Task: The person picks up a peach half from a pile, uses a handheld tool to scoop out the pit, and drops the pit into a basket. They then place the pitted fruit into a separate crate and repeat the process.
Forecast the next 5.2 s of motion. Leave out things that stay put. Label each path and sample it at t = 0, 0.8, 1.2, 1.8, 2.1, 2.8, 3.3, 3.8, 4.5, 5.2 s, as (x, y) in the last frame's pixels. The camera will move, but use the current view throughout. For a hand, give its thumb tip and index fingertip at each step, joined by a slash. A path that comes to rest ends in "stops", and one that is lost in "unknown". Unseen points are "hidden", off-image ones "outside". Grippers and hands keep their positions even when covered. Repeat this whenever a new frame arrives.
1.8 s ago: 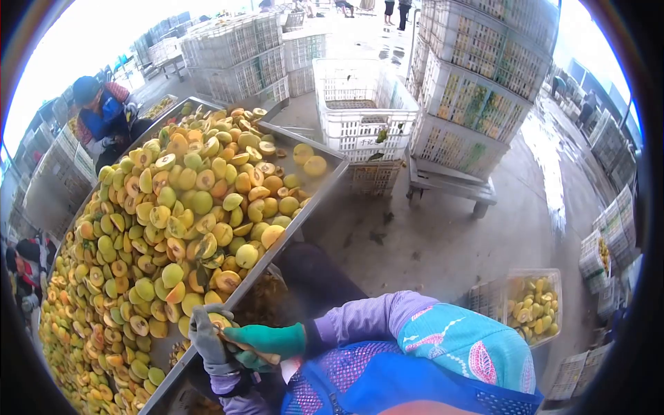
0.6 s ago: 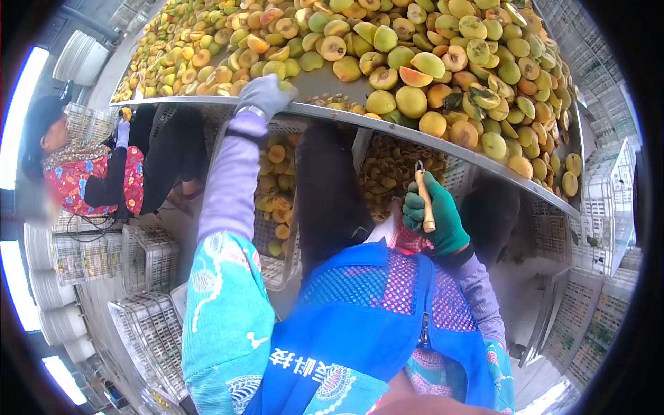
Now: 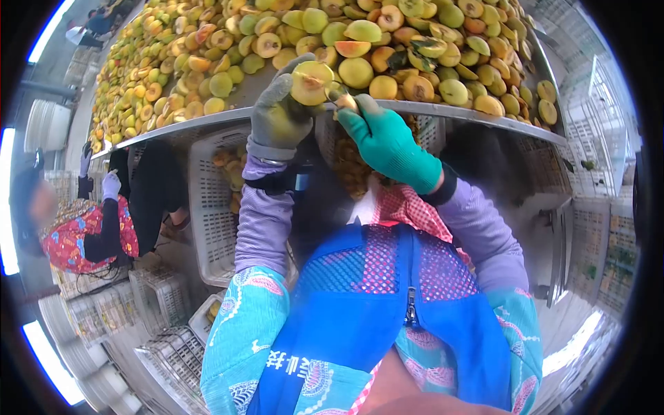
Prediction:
wooden-handled pitting tool: (345, 102) (357, 115) (370, 169) (368, 176) (360, 178) (382, 127) (368, 104) (363, 114) (403, 105) (377, 126)
yellow-green peach half: (311, 83) (355, 100) (360, 108) (367, 117) (340, 119) hidden hidden hidden hidden hidden
orange peach half with red blush: (284, 57) (284, 57) (284, 57) (284, 57) (284, 57) (288, 70) (351, 84) (360, 95) (360, 122) (366, 111)
left hand: (278, 72)/(306, 58) (343, 83)/(355, 80) (345, 72)/(369, 88) (346, 82)/(383, 105) (305, 93)/(343, 99) (293, 67)/(286, 58) (352, 78)/(344, 61) (339, 69)/(356, 73) (359, 116)/(366, 105) (349, 90)/(363, 84)
right hand: (342, 116)/(352, 111) (351, 123)/(344, 136) (362, 122)/(346, 154) (370, 131)/(356, 164) (358, 139)/(349, 174) (377, 133)/(375, 136) (359, 113)/(373, 114) (353, 121)/(356, 126) (393, 116)/(389, 119) (369, 136)/(374, 136)

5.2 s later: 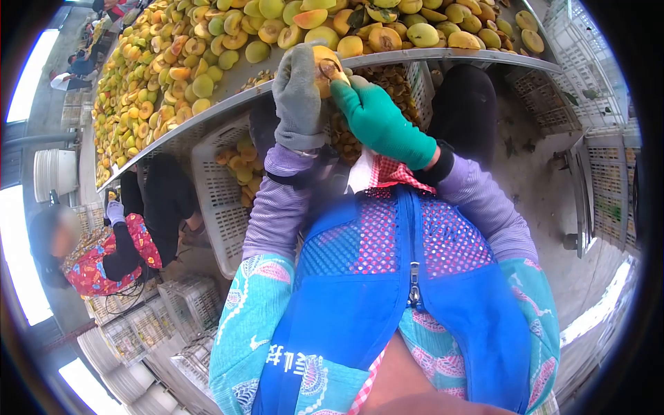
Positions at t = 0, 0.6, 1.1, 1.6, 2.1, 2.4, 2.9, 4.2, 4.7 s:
wooden-handled pitting tool: (340, 79) (333, 77) (351, 109) (333, 125) (306, 139) (356, 135) (331, 70) (331, 124) (353, 120)
orange peach half with red blush: (326, 68) (327, 63) (340, 63) (327, 76) (274, 103) (237, 142) hidden hidden hidden
yellow peach half: (296, 56) (296, 56) (296, 56) (296, 56) (296, 56) (296, 56) (276, 54) (306, 79) hidden
left hand: (300, 51)/(316, 44) (308, 42)/(323, 42) (310, 38)/(339, 39) (290, 50)/(331, 50) (227, 90)/(276, 84) (221, 110)/(222, 113) (253, 46)/(277, 37) (277, 55)/(306, 59) (268, 53)/(251, 50)
right hand: (332, 90)/(341, 90) (327, 81)/(321, 100) (341, 74)/(330, 101) (321, 87)/(316, 117) (282, 119)/(286, 147) (341, 110)/(339, 128) (329, 79)/(336, 77) (314, 90)/(311, 119) (346, 99)/(341, 119)

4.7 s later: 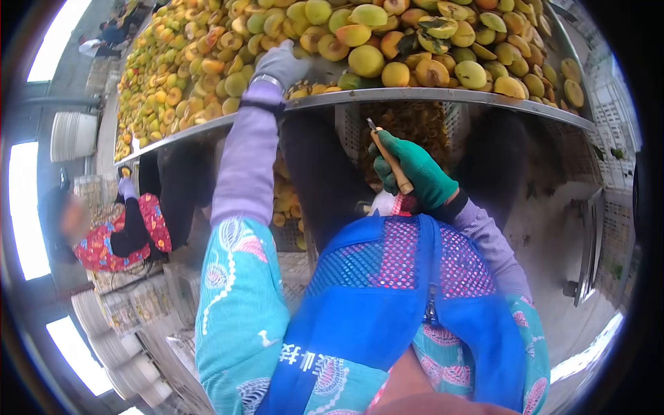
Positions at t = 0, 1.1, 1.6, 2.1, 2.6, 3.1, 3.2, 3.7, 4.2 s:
wooden-handled pitting tool: (389, 158) (373, 105) (380, 162) (397, 172) (415, 99) (389, 100) (387, 110) (389, 119) (387, 162)
green-skinned peach half: hidden (357, 95) (373, 106) hidden hidden hidden hidden hidden hidden
yellow-orange peach half: (353, 34) (353, 34) (353, 34) (353, 34) (350, 39) (358, 85) (369, 92) (381, 106) (379, 103)
left hand: (309, 64)/(291, 57) (357, 75)/(361, 64) (366, 66)/(388, 86) (270, 108)/(261, 110) (363, 54)/(346, 19) (369, 97)/(362, 67) (374, 96)/(367, 69) (363, 78)/(382, 79) (360, 67)/(388, 83)
right hand: (386, 135)/(377, 153) (363, 118)/(380, 113) (371, 124)/(356, 155) (387, 140)/(381, 158) (410, 66)/(400, 89) (383, 108)/(396, 107) (380, 123)/(395, 122) (379, 133)/(389, 131) (382, 124)/(369, 154)

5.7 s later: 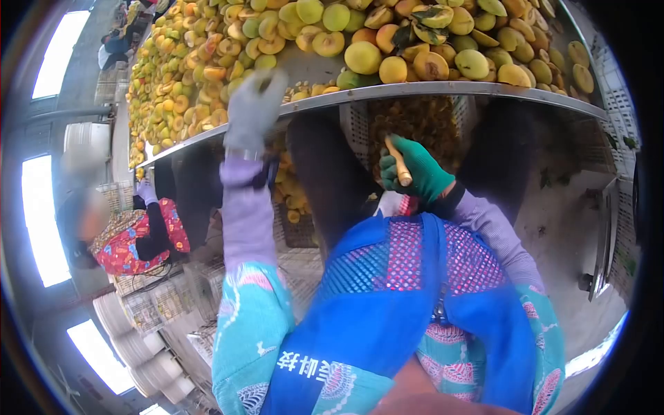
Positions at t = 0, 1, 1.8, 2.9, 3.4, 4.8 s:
wooden-handled pitting tool: (397, 160) (370, 105) (373, 175) (418, 145) (415, 102) (377, 126)
yellow-green peach half: (328, 44) (354, 100) (367, 115) hidden hidden hidden
large yellow peach half: (362, 57) (362, 57) (362, 57) (366, 62) (328, 51) (370, 120)
left hand: (282, 81)/(277, 81) (362, 88)/(354, 70) (346, 80)/(377, 89) (374, 53)/(352, 42) (327, 39)/(337, 39) (358, 86)/(371, 88)
right hand: (394, 131)/(388, 150) (364, 124)/(382, 117) (364, 134)/(356, 163) (418, 115)/(404, 134) (404, 86)/(397, 104) (366, 137)/(369, 135)

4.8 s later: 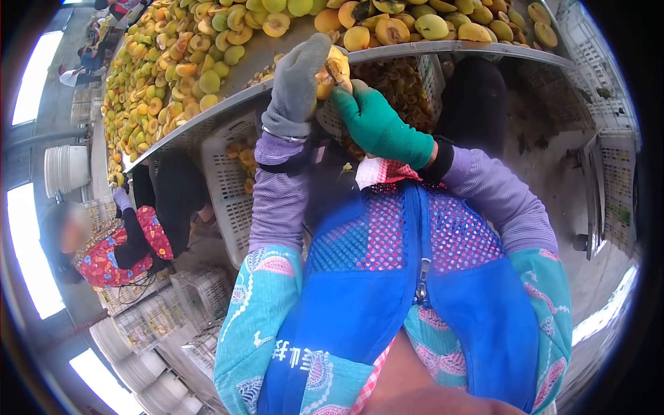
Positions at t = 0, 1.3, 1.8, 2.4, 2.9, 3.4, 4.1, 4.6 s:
wooden-handled pitting tool: (342, 82) (350, 37) (353, 77) (347, 115) (361, 113) (352, 117) (351, 117) (344, 134)
large yellow peach half: (333, 71) (320, 63) (338, 67) (335, 66) (335, 64) (334, 66) (342, 68) (307, 80)
left hand: (320, 45)/(333, 49) (310, 56)/(323, 43) (320, 48)/(330, 38) (307, 41)/(331, 42) (329, 42)/(342, 47) (331, 44)/(344, 52) (322, 44)/(349, 50) (270, 65)/(304, 56)
right hand: (332, 90)/(336, 94) (340, 49)/(351, 55) (342, 89)/(357, 86) (326, 87)/(326, 105) (330, 80)/(336, 112) (325, 86)/(326, 111) (332, 83)/(327, 109) (330, 99)/(325, 127)

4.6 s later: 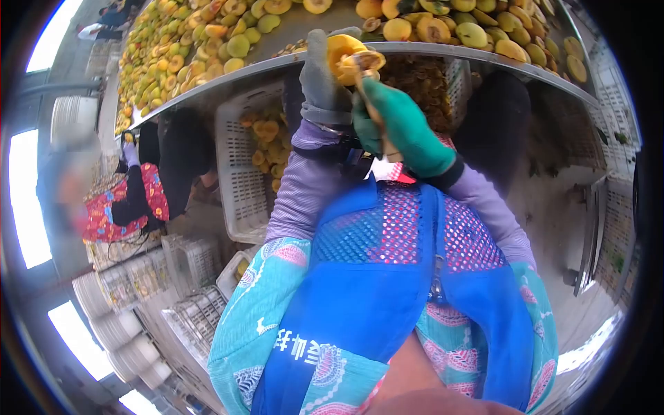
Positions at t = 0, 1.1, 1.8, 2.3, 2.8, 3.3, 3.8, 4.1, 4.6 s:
wooden-handled pitting tool: (378, 116) (385, 27) (375, 45) (396, 80) (387, 91) (389, 85) (406, 100) (389, 101) (386, 105)
pale yellow peach half: hidden outside (358, 40) (374, 26) (377, 33) (382, 34) (372, 58) (381, 51) (378, 57)
left hand: (315, 35)/(348, 35) outside (368, 26)/(368, 13) (354, 6)/(374, 9) (368, 13)/(383, 25) (374, 16)/(393, 27) (361, 24)/(390, 38) (360, 22)/(391, 37) (347, 24)/(393, 39)
right hand: (371, 79)/(360, 106) (381, 33)/(387, 37) (368, 52)/(382, 53) (384, 43)/(376, 77) (374, 51)/(368, 80) (383, 45)/(369, 70) (385, 66)/(385, 95) (381, 65)/(369, 93) (374, 65)/(363, 92)

